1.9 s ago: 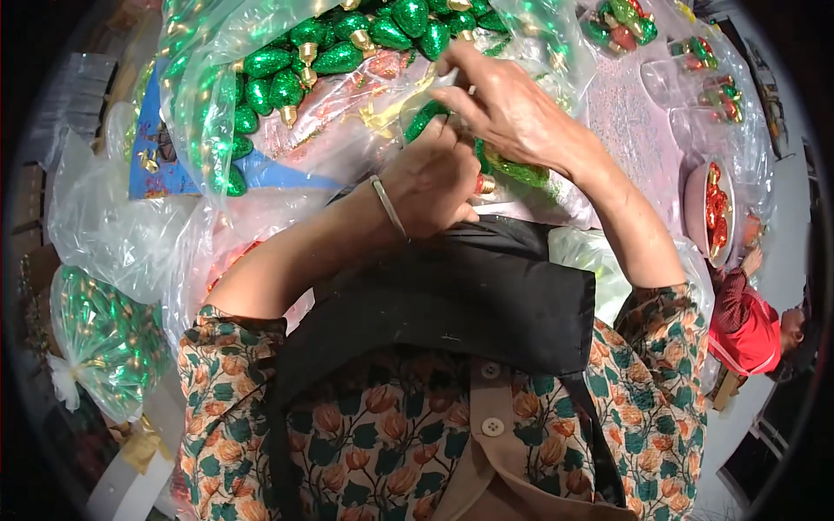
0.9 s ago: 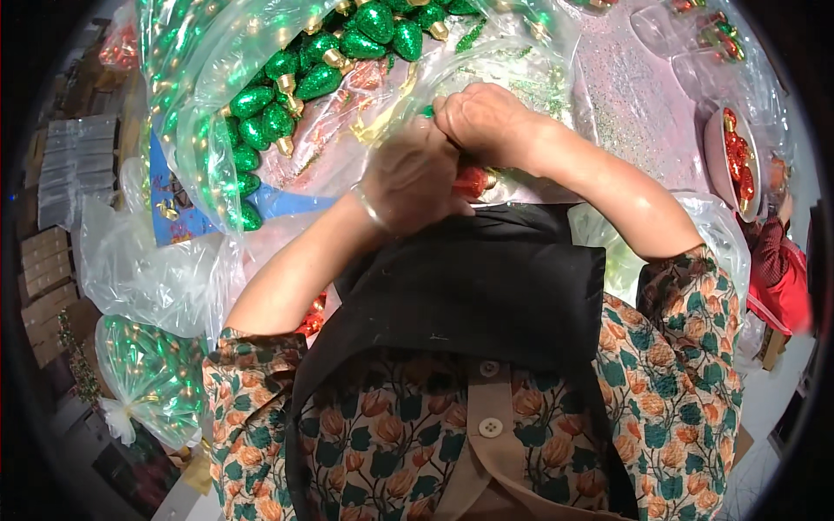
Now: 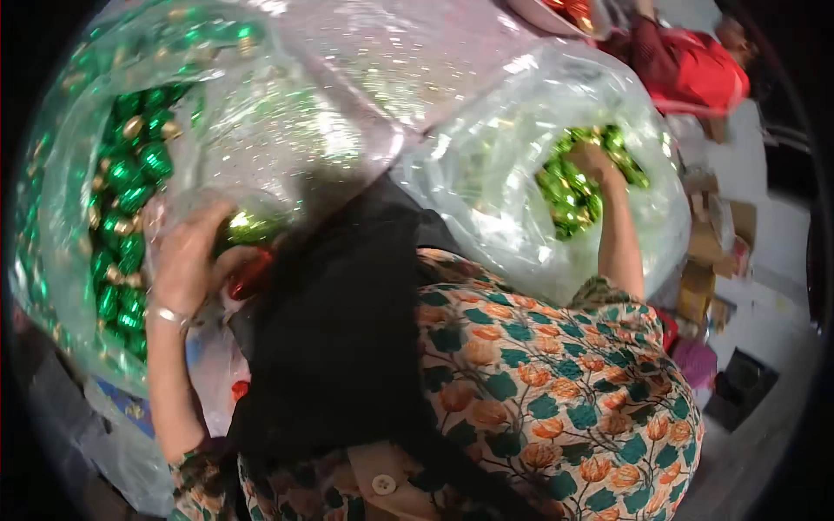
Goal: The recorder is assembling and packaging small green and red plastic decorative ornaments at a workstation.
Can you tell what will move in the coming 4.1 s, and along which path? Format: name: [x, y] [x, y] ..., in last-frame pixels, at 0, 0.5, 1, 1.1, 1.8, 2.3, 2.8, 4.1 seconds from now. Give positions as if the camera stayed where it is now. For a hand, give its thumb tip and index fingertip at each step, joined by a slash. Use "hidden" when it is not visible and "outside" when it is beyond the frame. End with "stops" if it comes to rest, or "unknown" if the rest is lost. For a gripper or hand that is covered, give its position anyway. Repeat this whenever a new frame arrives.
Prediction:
clear plastic cup: [235, 241] [212, 257] stops
lime glitter bulb: hidden hidden hidden hidden [308, 146] [293, 183] [282, 192] [224, 193]
dark green glitter bulb: hidden hidden [156, 163] [172, 149] [237, 111] [223, 144] [207, 183] [204, 226]
red glitter bulb: hidden hidden hidden hidden hidden [226, 410] [207, 218] [184, 212]
left hand: [242, 250]/[233, 204] [132, 383]/[123, 372] [279, 362]/[284, 364] [289, 351]/[290, 355] [305, 379]/[299, 373] [233, 396]/[212, 399] [213, 231]/[193, 189] [197, 217]/[173, 206]
right hand: [569, 151]/[574, 147] [581, 123]/[588, 125] [164, 139]/[165, 113] [168, 153]/[167, 119] [276, 109]/[249, 68] [251, 160]/[216, 99] [236, 195]/[199, 137] [232, 226]/[190, 183]

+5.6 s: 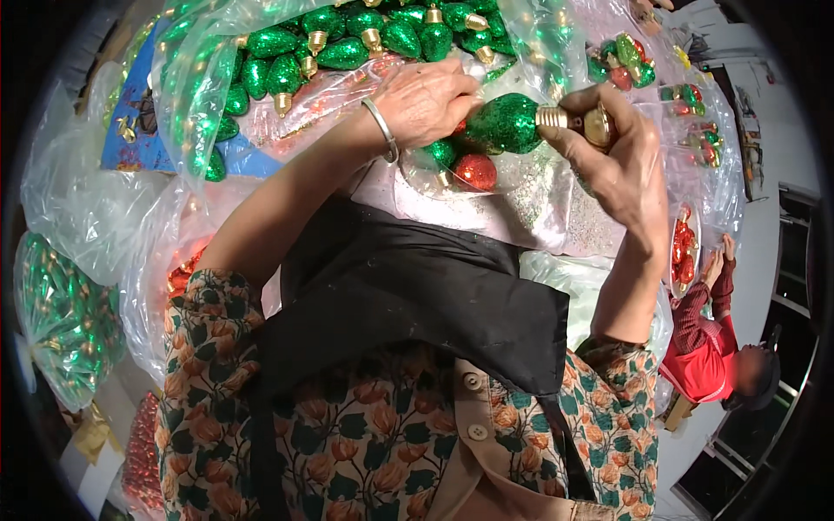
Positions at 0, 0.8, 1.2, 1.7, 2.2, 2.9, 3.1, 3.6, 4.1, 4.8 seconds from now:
clear plastic cup: [463, 154] [463, 154] [463, 154] [463, 154] [463, 154] [463, 154] [463, 154] [472, 151] [478, 164] [611, 128]
lime glitter bulb: [596, 146] [517, 109] hidden hidden hidden [568, 145] [519, 133] [474, 160] [490, 166] [635, 115]
dark green glitter bulb: [506, 124] [506, 161] [501, 160] [494, 177] [512, 124] [499, 117] [481, 116] [496, 108] [510, 124] [662, 120]
red glitter bulb: [461, 126] [454, 127] [455, 128] [467, 132] [466, 129] [465, 127] [464, 127] [463, 126] [564, 102] [643, 95]
left hand: [475, 105]/[464, 96] [479, 121]/[468, 108] [478, 124]/[469, 110] [482, 121]/[471, 112] [475, 107]/[485, 87] [477, 115]/[499, 98] [470, 109]/[496, 101] [481, 101]/[504, 80] [471, 143]/[500, 117] [360, 178]/[364, 167]
right hand: [547, 129]/[566, 118] [502, 121]/[511, 108] [517, 149]/[515, 122] [529, 151]/[524, 137] [544, 155]/[554, 147] [603, 92]/[581, 103] [542, 100]/[535, 89] [492, 159]/[496, 134] [479, 212]/[490, 190] [637, 139]/[647, 127]

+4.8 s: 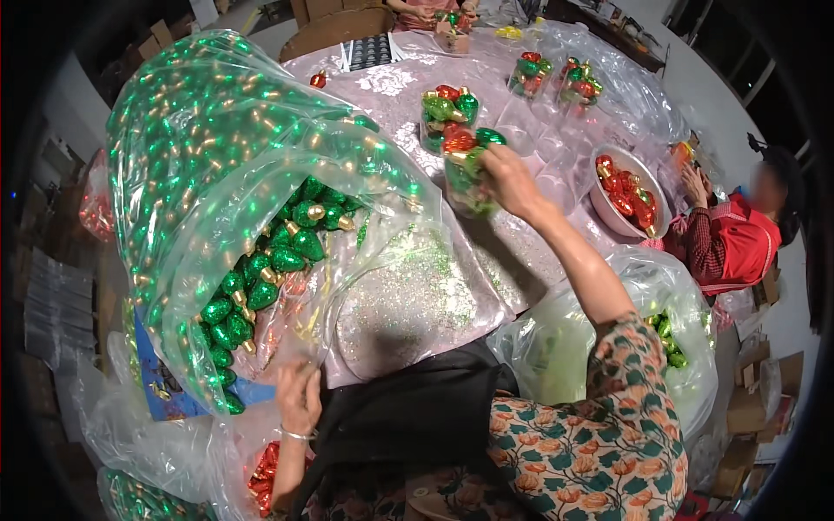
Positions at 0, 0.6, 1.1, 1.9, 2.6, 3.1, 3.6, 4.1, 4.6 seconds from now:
clear plastic cup: [472, 182] [437, 74] [437, 74] [437, 74] [437, 74] [437, 74] hidden hidden hidden
clear plastic cup: [516, 130] [523, 130] [382, 306] [382, 306] [382, 306] [382, 306] [397, 296] [384, 304] [369, 328]
lime glitter bulb: hidden hidden hidden hidden hidden [387, 257] [388, 297] [389, 325] [389, 325]
dark green glitter bulb: hidden hidden hidden hidden hidden [259, 272] [399, 267] [385, 306] [373, 338]
red glitter bulb: hidden hidden hidden hidden hidden hidden [378, 281] [366, 295] [355, 313]
left hand: [315, 375]/[312, 367] [315, 399]/[311, 394] [274, 427]/[268, 422] [294, 441]/[289, 445] [277, 292]/[267, 279] [267, 288]/[246, 279] [397, 286]/[381, 249] [369, 316]/[364, 298] [342, 350]/[348, 341]
right hand: [487, 176]/[483, 161] [521, 115]/[521, 110] [455, 272]/[443, 263] [619, 260]/[615, 248] [596, 317]/[598, 310] [390, 288]/[384, 235] [416, 265]/[416, 254] [411, 268]/[413, 262] [378, 291]/[379, 276]

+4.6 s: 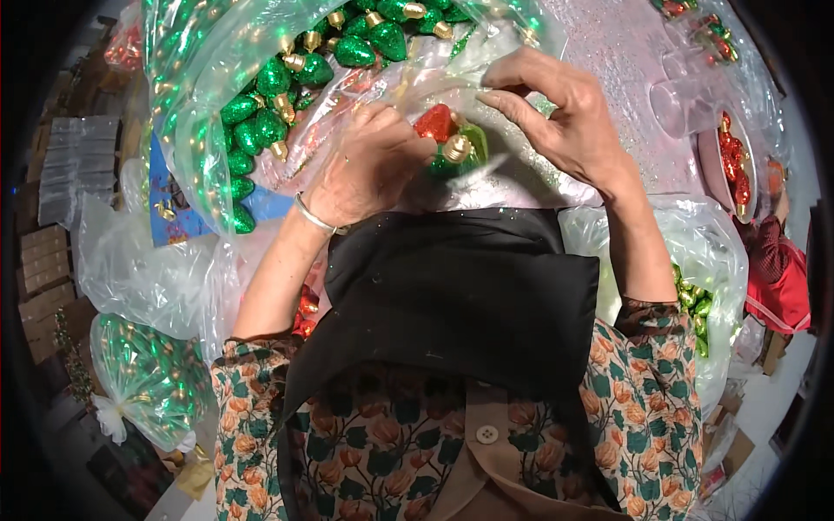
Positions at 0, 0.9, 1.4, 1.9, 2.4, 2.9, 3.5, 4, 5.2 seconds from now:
clear plastic cup: [456, 141] [473, 148] [450, 162] stops
lime glitter bulb: hidden hidden hidden hidden [655, 196] [614, 187] [563, 180] hidden [557, 210]
dark green glitter bulb: hidden hidden hidden hidden hidden hidden [545, 116] [527, 113] [436, 130]
red glitter bulb: hidden hidden hidden hidden hidden hidden [260, 302] [445, 134] hidden
left hand: [409, 160]/[423, 149] [420, 146]/[441, 132] [367, 129]/[402, 118] [228, 171]/[228, 150] [317, 264]/[302, 264] [310, 259]/[323, 251] [259, 287]/[256, 286] [443, 109]/[430, 71] [446, 239]/[453, 212]
right hand: [498, 91]/[503, 75] [466, 156]/[451, 147] [706, 261]/[717, 259] [649, 281]/[645, 275] [666, 168]/[651, 160] [426, 31]/[445, 10] [554, 142]/[569, 139] [535, 138]/[553, 138] [508, 160]/[507, 154]

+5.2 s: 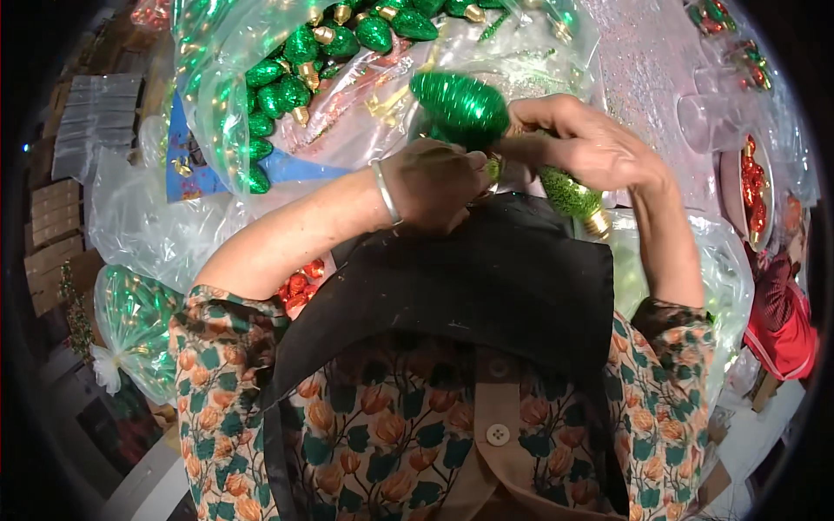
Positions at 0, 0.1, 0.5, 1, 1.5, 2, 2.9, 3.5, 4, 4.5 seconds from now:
lime glitter bulb: [571, 193] [594, 188] hidden hidden hidden [614, 120] [642, 105] [583, 103] [528, 107] [498, 121]
dark green glitter bulb: [460, 106] [461, 132] [465, 120] [507, 143] [509, 161] [532, 183] [530, 168] [544, 178] [535, 160] [548, 171]
red glitter bulb: hidden hidden hidden [450, 163] [460, 157] [473, 157] hidden hidden hidden hidden
left hand: [461, 213]/[470, 188] [459, 216]/[471, 189] [461, 217]/[478, 191] [477, 222]/[485, 198] [472, 200]/[475, 188] [504, 210]/[511, 201] [496, 208]/[505, 198] [494, 207]/[513, 196] [497, 212]/[515, 196] [501, 205]/[510, 197]
right hand: [527, 139]/[526, 135] [528, 148]/[530, 142] [507, 109]/[511, 103] [521, 101]/[538, 100] [535, 128]/[542, 113] [544, 162]/[548, 155] [635, 101]/[646, 67] [539, 133]/[521, 101] [530, 123]/[515, 79] [519, 112]/[523, 108]

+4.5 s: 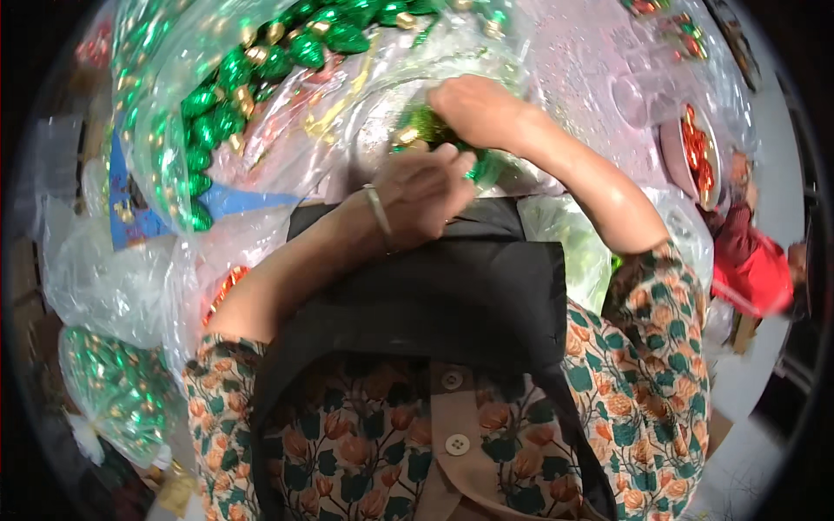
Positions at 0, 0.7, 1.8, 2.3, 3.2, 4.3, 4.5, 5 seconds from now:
clear plastic cup: [446, 150] [445, 145] [405, 135] stops
lime glitter bulb: [425, 126] [370, 128] stops
dark green glitter bulb: [480, 167] [459, 156] [427, 132] [427, 132] [427, 132] [427, 132] [427, 132] hidden
dark green glitter bulb: hidden hidden [340, 44] [352, 46] [483, 104] [498, 99] [497, 66] [413, 100]
lime glitter bulb: hidden hidden hidden hidden hidden [517, 146] [521, 141] [476, 124]
red glitter bulb: hidden hidden hidden hidden [403, 121] [411, 81] [407, 77] [391, 89]
left hand: [440, 205]/[447, 196] [437, 185]/[450, 133] [277, 293]/[271, 290] [295, 274]/[293, 265] [394, 151]/[389, 96] [394, 100]/[413, 67] [391, 93]/[407, 63] [384, 94]/[398, 65]
right hand: [445, 116]/[449, 112] [593, 282]/[588, 276] [348, 56]/[353, 25] [357, 60]/[351, 27] [478, 116]/[497, 85] [495, 94]/[500, 70] [496, 73]/[479, 37] [411, 90]/[406, 59]

